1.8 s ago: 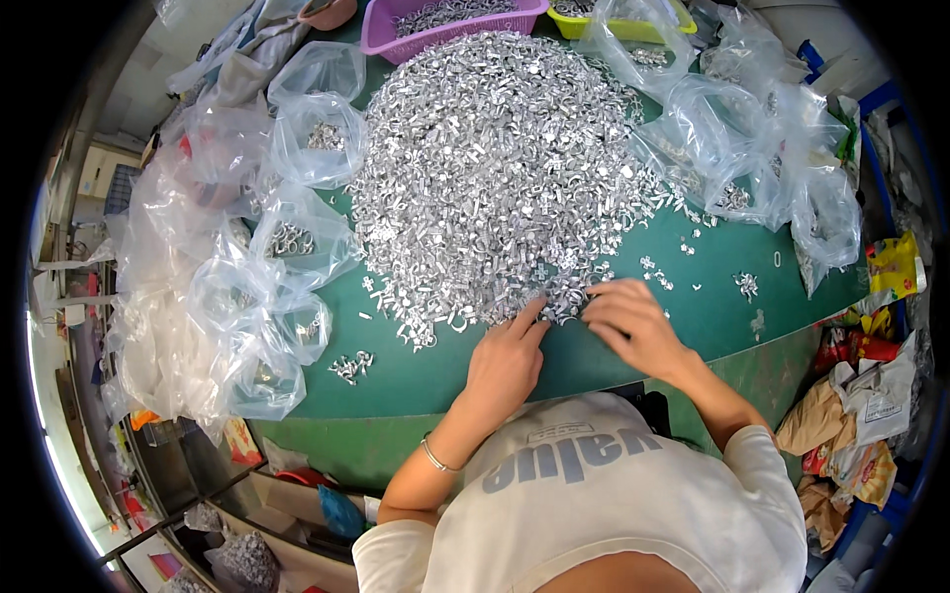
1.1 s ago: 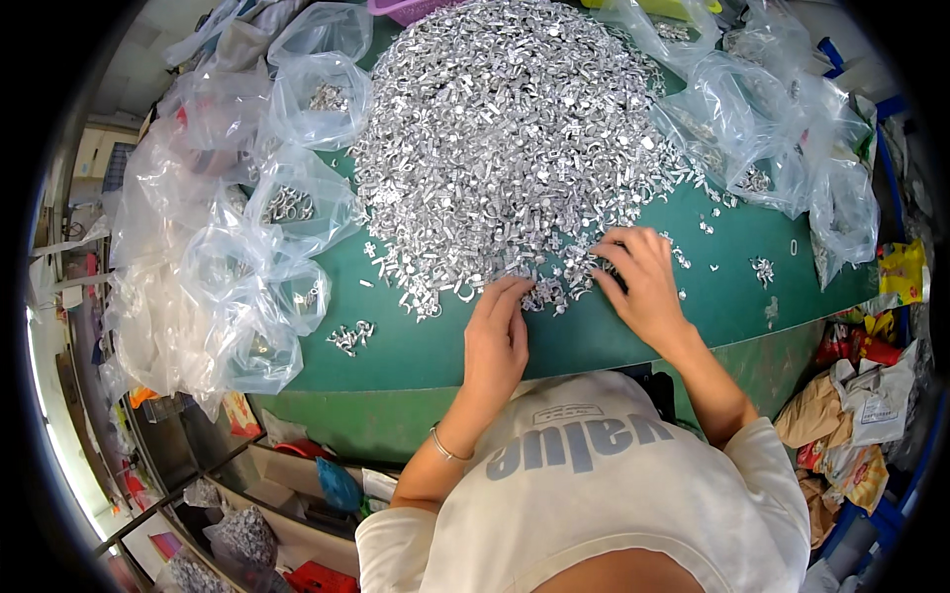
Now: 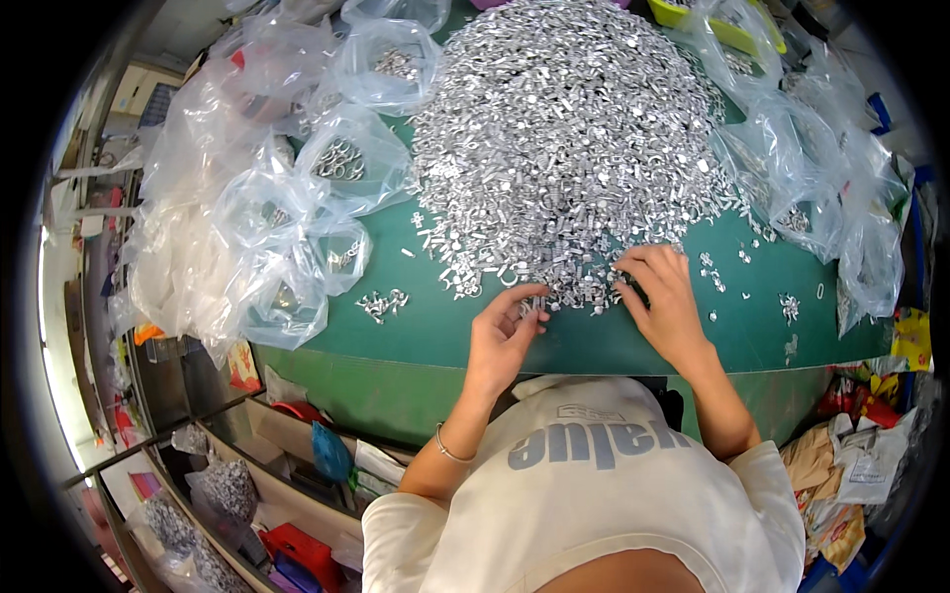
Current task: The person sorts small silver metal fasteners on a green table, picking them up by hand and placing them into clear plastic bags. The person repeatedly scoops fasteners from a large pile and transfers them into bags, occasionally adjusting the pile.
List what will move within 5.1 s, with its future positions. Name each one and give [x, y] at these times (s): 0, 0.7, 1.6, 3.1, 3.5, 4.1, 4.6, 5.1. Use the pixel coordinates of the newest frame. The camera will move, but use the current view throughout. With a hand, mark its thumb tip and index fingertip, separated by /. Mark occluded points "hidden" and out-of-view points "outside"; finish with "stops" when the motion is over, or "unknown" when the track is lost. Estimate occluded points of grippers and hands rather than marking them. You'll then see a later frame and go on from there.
small silver fastener: [528, 307] [701, 305] [856, 317] hidden hidden hidden hidden hidden
left hand: [535, 311]/[540, 285] [654, 305]/[660, 268] [575, 177]/[575, 137] [610, 207]/[604, 162] [582, 224]/[585, 185] [635, 199]/[646, 157] [629, 216]/[638, 168] [617, 224]/[630, 187]
right hand: [623, 285]/[623, 269] [718, 310]/[722, 301] [847, 297]/[854, 289] [645, 140]/[662, 115] [627, 194]/[630, 162] [649, 172]/[666, 142] [649, 161]/[663, 139] [637, 180]/[652, 149]

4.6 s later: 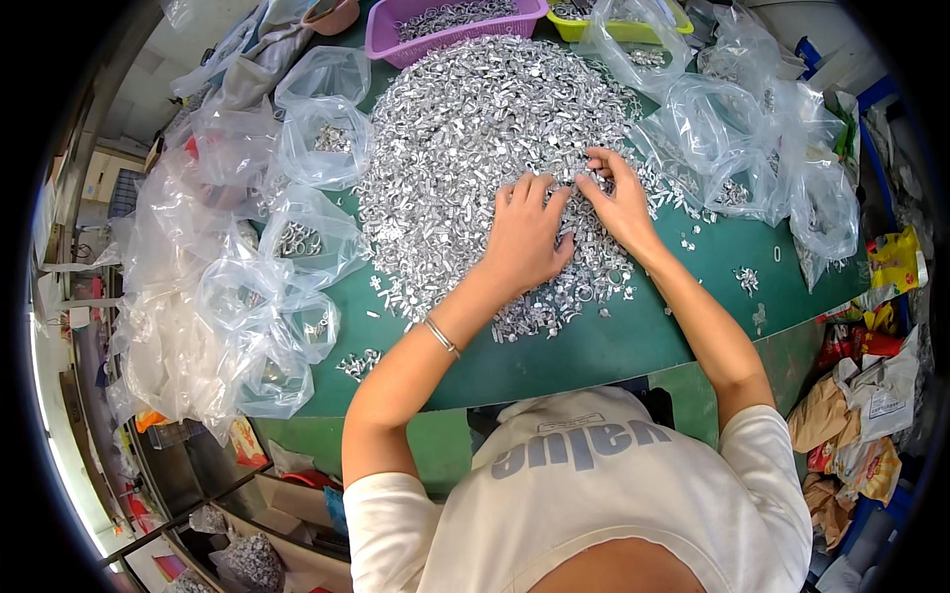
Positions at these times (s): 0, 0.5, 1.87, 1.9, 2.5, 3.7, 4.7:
small bunch of silver fasteners: hidden hidden hidden hidden [619, 284] [643, 270] [784, 165]
left hand: [568, 237]/[567, 189] [558, 246]/[561, 209] [504, 326]/[525, 296] [502, 327]/[521, 297] [499, 343]/[506, 312] stops
right hand: [577, 180]/[588, 154] [568, 201]/[578, 167] [646, 278]/[646, 267] [644, 278]/[644, 267] [622, 289]/[625, 280] [633, 279]/[636, 256] [779, 172]/[786, 163]

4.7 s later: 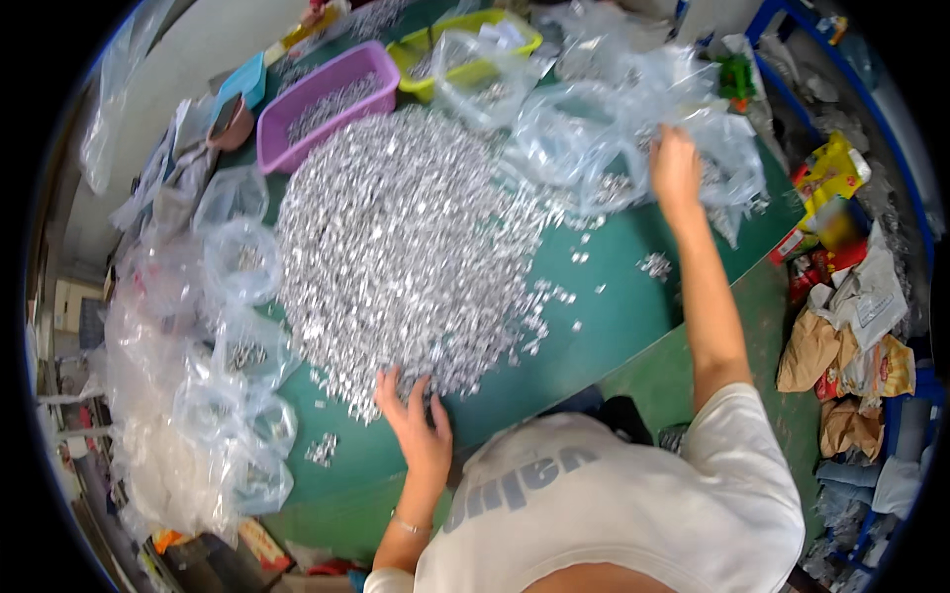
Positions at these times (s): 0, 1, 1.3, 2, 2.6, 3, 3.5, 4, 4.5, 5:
curved silver fastener: hidden [487, 371] [488, 361] [433, 449] outside hidden hidden hidden hidden hidden
left hand: [432, 401]/[426, 381] [485, 386]/[478, 364] [502, 381]/[487, 354] [426, 447]/[423, 437] outside unknown
right hand: [654, 145]/[658, 133] [531, 317]/[529, 311] [525, 329]/[512, 319] [468, 372]/[459, 369] [396, 454]/[394, 444] [375, 473]/[374, 469] [369, 463]/[368, 458] [369, 443]/[366, 440] [370, 454]/[364, 448] [399, 453]/[392, 453]

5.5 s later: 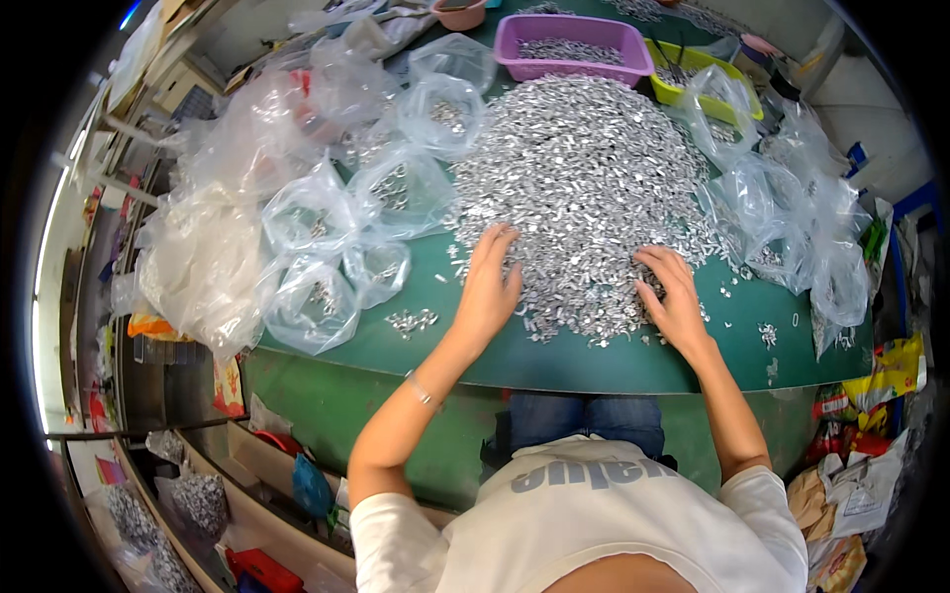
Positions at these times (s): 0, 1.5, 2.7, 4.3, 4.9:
silver ring fastener: hidden hidden [638, 323] [594, 326] [598, 321]
curved silver fastener: hidden hidden hidden [562, 316] [579, 326]
left hand: [513, 266]/[512, 234] [531, 322]/[536, 304] [562, 318]/[566, 308] [550, 308]/[552, 306] [566, 329]/[566, 322]
right hand: [637, 283]/[637, 256] [657, 322]/[653, 312] [635, 325]/[624, 314] [574, 330]/[572, 319] [589, 322]/[583, 325]

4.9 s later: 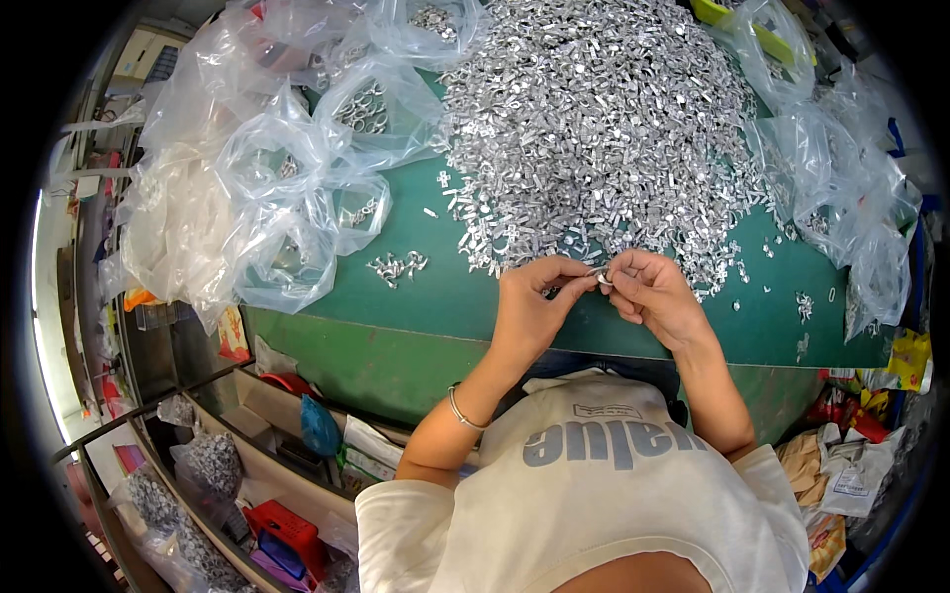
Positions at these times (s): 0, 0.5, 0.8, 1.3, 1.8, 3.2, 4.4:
silver ring fastener: [625, 274] [630, 271] [634, 268] [609, 290] hidden hidden hidden
curved silver fastener: [601, 279] [579, 271] [592, 281] hidden hidden hidden hidden
tangled silver fasteners: hidden hidden hidden hidden hidden [535, 272] [609, 259]
left hand: [585, 279]/[584, 271] [569, 274]/[578, 276] [587, 288]/[596, 286] [608, 300]/[618, 287] [551, 248]/[564, 246] [529, 287]/[525, 266] [610, 273]/[606, 249]
right hand: [614, 277]/[607, 279] [624, 267]/[612, 249] [631, 275]/[617, 248] [613, 296]/[595, 271] [615, 285]/[605, 236] [556, 275]/[544, 258] [620, 271]/[616, 260]

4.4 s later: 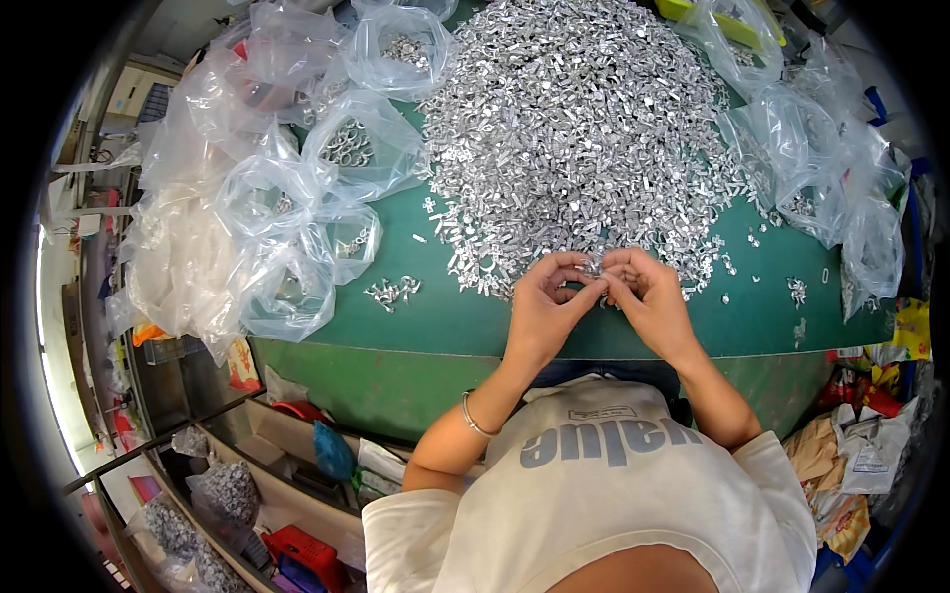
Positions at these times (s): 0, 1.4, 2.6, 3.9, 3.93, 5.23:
tangled silver fasteners: [592, 267] [596, 273] [607, 275] [643, 236] [655, 245] [605, 278]
right hand: [604, 277]/[599, 267] [611, 284]/[611, 274] [617, 276]/[618, 267] [636, 242]/[642, 222] [636, 241]/[640, 217] [611, 288]/[597, 270]

